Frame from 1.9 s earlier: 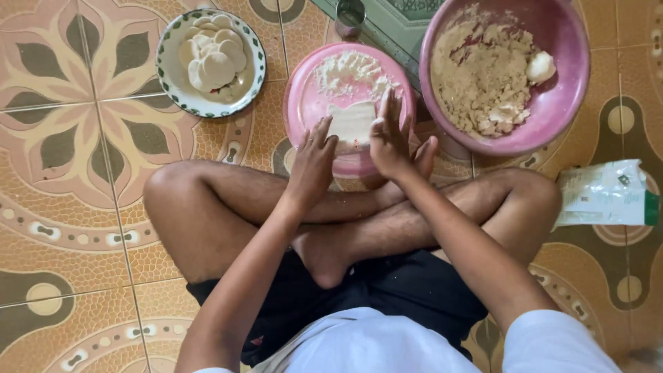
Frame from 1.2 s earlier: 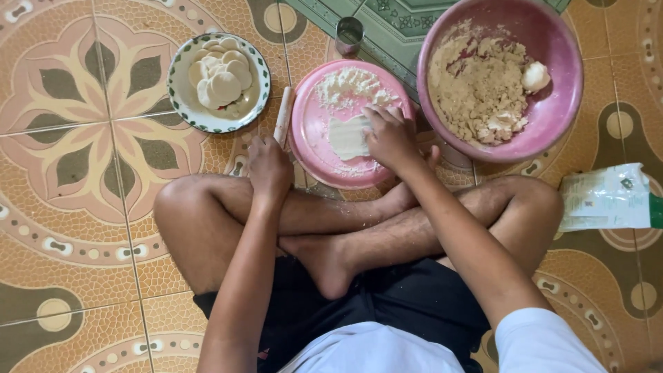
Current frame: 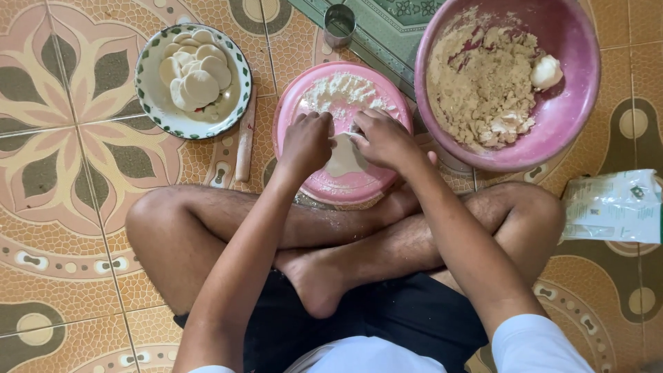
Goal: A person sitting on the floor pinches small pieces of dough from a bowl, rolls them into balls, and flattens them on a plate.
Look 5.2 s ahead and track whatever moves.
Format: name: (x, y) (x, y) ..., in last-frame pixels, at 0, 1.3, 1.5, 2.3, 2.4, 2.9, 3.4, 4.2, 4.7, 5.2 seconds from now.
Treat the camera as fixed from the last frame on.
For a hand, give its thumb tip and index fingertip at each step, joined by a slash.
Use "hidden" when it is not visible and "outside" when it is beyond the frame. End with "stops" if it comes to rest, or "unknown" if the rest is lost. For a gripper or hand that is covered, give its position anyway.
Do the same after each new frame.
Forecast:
small rolling pin: (246, 137) (246, 137) (246, 137) (246, 137) (246, 137) (246, 137) (246, 137) (246, 137) (248, 129) (248, 123)
left hand: (332, 146)/(327, 132) (333, 158)/(332, 144) (333, 159)/(331, 145) (332, 167)/(334, 151) (332, 169)/(336, 154) (331, 160)/(343, 137) (337, 156)/(342, 148) (336, 154)/(330, 149) (261, 146)/(246, 133) (253, 147)/(248, 132)
right hand: (355, 140)/(362, 134) (358, 152)/(357, 146) (358, 155)/(358, 149) (360, 159)/(359, 156) (360, 161)/(358, 158) (359, 166)/(358, 161) (360, 156)/(370, 169) (353, 137)/(358, 135) (377, 123)/(377, 114) (370, 122)/(376, 128)

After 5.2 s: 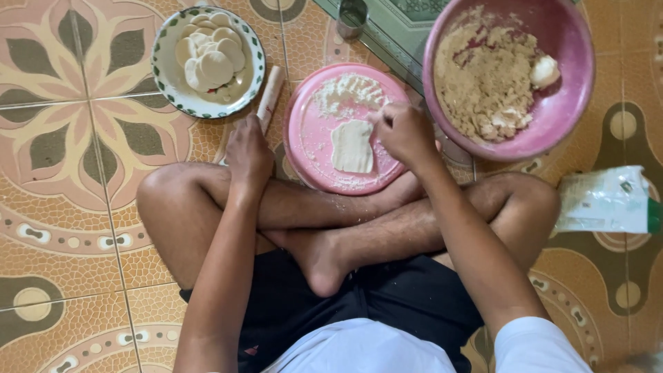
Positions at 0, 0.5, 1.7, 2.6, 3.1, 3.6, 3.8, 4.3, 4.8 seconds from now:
small rolling pin: (259, 116) (357, 142) (344, 162) (358, 158) (279, 122) (272, 127) stops
left hand: (259, 141)/(256, 126) (316, 158)/(340, 138) (344, 148)/(327, 117) (323, 168)/(327, 153) (279, 144)/(270, 137) (309, 139)/(304, 122) (339, 144)/(333, 130) (342, 146)/(332, 137) (341, 149)/(334, 139)
right hand: (379, 122)/(384, 128) (381, 117)/(388, 103) (348, 133)/(372, 98) (398, 135)/(408, 106) (376, 124)/(382, 115) (363, 139)/(369, 120) (358, 138)/(372, 122) (359, 145)/(366, 135) (361, 146)/(367, 143)

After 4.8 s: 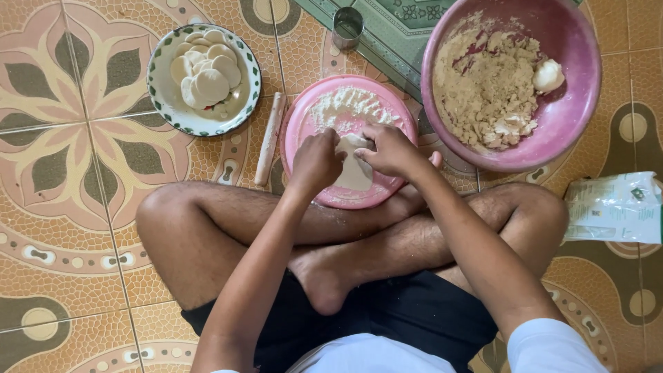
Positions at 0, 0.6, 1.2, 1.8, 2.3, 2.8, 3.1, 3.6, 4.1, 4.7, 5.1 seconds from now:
left hand: (342, 156)/(335, 146) (340, 156)/(337, 146) (340, 159)/(339, 149) (341, 162)/(340, 151) (339, 167)/(340, 154) (342, 168)/(340, 158) (342, 169)/(341, 158) (343, 169)/(344, 156) (347, 170)/(344, 157) (350, 170)/(345, 160) (351, 173)/(347, 161)
right hand: (361, 154)/(367, 150) (370, 154)/(373, 155) (363, 159)/(370, 152) (365, 163)/(366, 158) (366, 165)/(365, 160) (367, 167)/(366, 161) (368, 165)/(366, 160) (369, 169)/(369, 166) (372, 167)/(371, 163) (374, 168)/(370, 162) (379, 172)/(372, 166)

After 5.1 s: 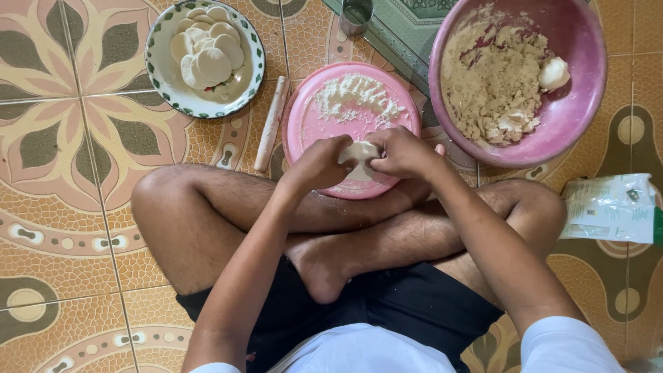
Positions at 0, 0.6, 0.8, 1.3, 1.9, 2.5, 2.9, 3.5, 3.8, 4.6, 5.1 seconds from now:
flattened piece of white dough: (359, 160) (360, 161) (360, 155) (369, 161) (357, 139) (364, 150) (369, 151) (367, 150) (372, 154) (376, 149) (376, 149)
left hand: (353, 165)/(349, 154) (354, 166)/(353, 155) (350, 163)/(354, 149) (337, 117)/(361, 133) (356, 135)/(362, 125) (373, 143)/(370, 138) (374, 149)/(372, 135) (375, 163)/(374, 143) (368, 151)/(375, 139) (372, 155)/(379, 141) (373, 155)/(378, 143)
right hand: (380, 166)/(374, 161) (377, 168)/(371, 161) (378, 169)/(375, 164) (390, 171)/(389, 165) (381, 156)/(387, 140) (376, 159)/(381, 154) (375, 156)/(383, 147) (378, 152)/(382, 153) (365, 168)/(378, 166) (371, 165)/(386, 165) (364, 159)/(376, 161)

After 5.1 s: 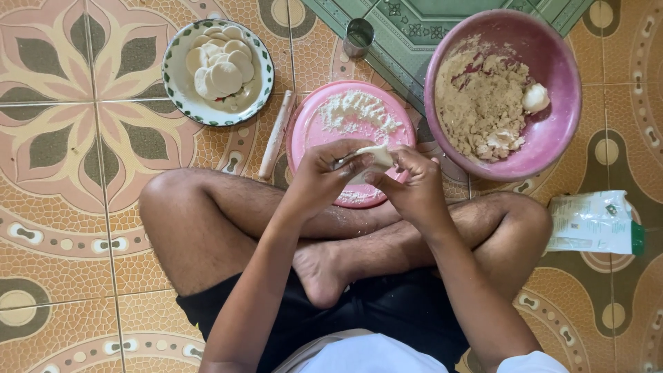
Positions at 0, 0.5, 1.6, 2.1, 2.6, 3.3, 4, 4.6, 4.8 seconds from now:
flattened piece of white dough: (371, 161) (370, 159) (351, 163) (348, 158) (343, 160) stops
small metal cup: (358, 37) (358, 37) (358, 37) (358, 37) (362, 4) (360, 41) (355, 164) (360, 155) (360, 155)
left hand: (371, 165)/(376, 154) (365, 172)/(363, 147) (347, 153)/(347, 140) (336, 137)/(340, 129) (337, 139)/(338, 124) (333, 131)/(328, 117) (337, 143)/(333, 135) (341, 145)/(340, 140) (337, 146)/(341, 142)
right hand: (361, 169)/(372, 171) (377, 158)/(384, 174) (364, 148)/(368, 145) (374, 138)/(375, 138) (349, 53)/(376, 20) (343, 83)/(366, 46) (339, 165)/(350, 131) (344, 165)/(358, 134) (344, 166)/(356, 135)

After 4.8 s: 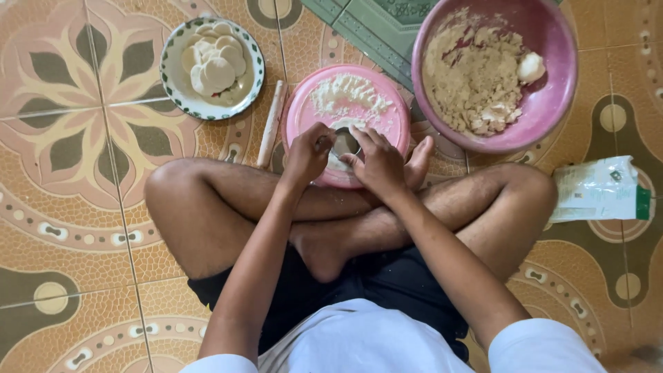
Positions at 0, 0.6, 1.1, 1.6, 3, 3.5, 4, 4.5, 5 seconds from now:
small metal cup: (346, 143) (351, 144) (366, 61) (353, 37) (350, 43) stops
left hand: (332, 141)/(336, 137) (323, 132)/(318, 126) (326, 134)/(322, 125) (332, 132)/(328, 126) (322, 143)/(320, 134) (323, 150)/(323, 145) (355, 174)/(347, 140) (335, 154)/(347, 155) (344, 157)/(352, 159)
right hand: (342, 161)/(350, 128) (343, 157)/(364, 120) (360, 81)/(384, 43) (345, 61)/(366, 28) (343, 138)/(348, 130) (352, 151)/(349, 144) (367, 151)/(370, 146) (356, 159)/(357, 148) (356, 181)/(350, 148)

